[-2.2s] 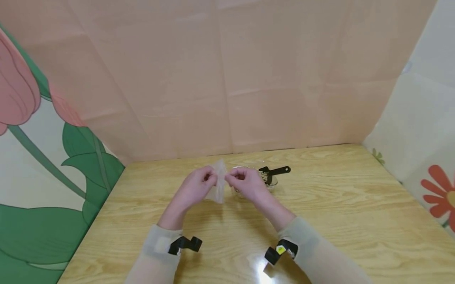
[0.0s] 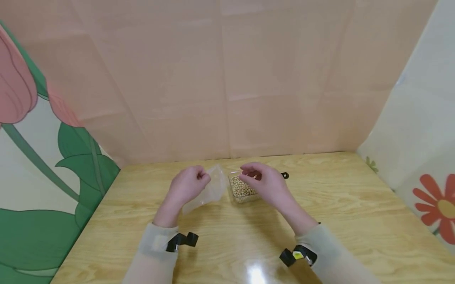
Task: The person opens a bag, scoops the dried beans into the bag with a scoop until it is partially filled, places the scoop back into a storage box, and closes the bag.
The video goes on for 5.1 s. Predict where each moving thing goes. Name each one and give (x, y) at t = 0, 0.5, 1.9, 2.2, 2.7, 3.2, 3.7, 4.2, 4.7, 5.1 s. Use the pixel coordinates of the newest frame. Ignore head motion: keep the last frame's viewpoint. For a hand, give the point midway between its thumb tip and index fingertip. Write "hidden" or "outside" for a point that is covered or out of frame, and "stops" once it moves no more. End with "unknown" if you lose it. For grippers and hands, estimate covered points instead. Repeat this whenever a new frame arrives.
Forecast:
black plastic scoop: (284, 175) (284, 175) (270, 178) (270, 176) (279, 171) (280, 172) (274, 175) (269, 179) stops
right hand: (249, 173) (268, 169) (279, 179) (281, 177) (289, 172) (291, 172) (286, 176) (278, 180) stops

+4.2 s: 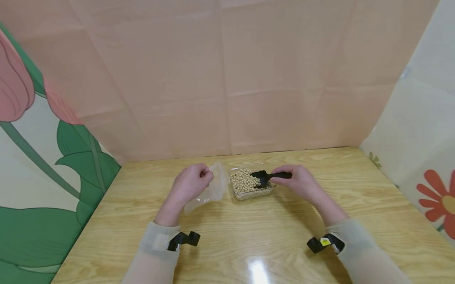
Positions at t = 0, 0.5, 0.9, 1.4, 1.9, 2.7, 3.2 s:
black plastic scoop: (269, 177) (268, 176) (268, 175) (267, 170) (265, 168) (244, 170) (241, 172)
right hand: (279, 177) (280, 175) (281, 174) (282, 170) (281, 168) (258, 169) (254, 171)

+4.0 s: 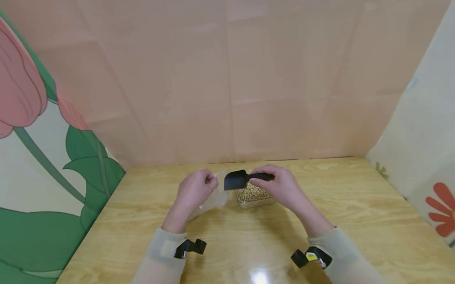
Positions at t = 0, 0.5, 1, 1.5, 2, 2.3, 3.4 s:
black plastic scoop: (245, 178) (260, 173) (273, 173) (278, 176) (274, 181) (271, 183) (265, 187)
right hand: (259, 178) (275, 173) (286, 173) (292, 175) (287, 180) (283, 181) (275, 186)

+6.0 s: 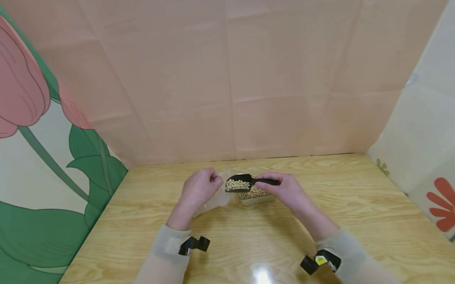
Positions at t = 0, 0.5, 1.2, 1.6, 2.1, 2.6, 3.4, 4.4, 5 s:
black plastic scoop: (248, 182) (249, 184) (248, 184) (248, 184) (248, 182) (264, 169) (278, 171) (279, 171) (270, 177)
right hand: (264, 181) (263, 183) (261, 185) (261, 185) (262, 183) (279, 170) (291, 170) (289, 170) (282, 176)

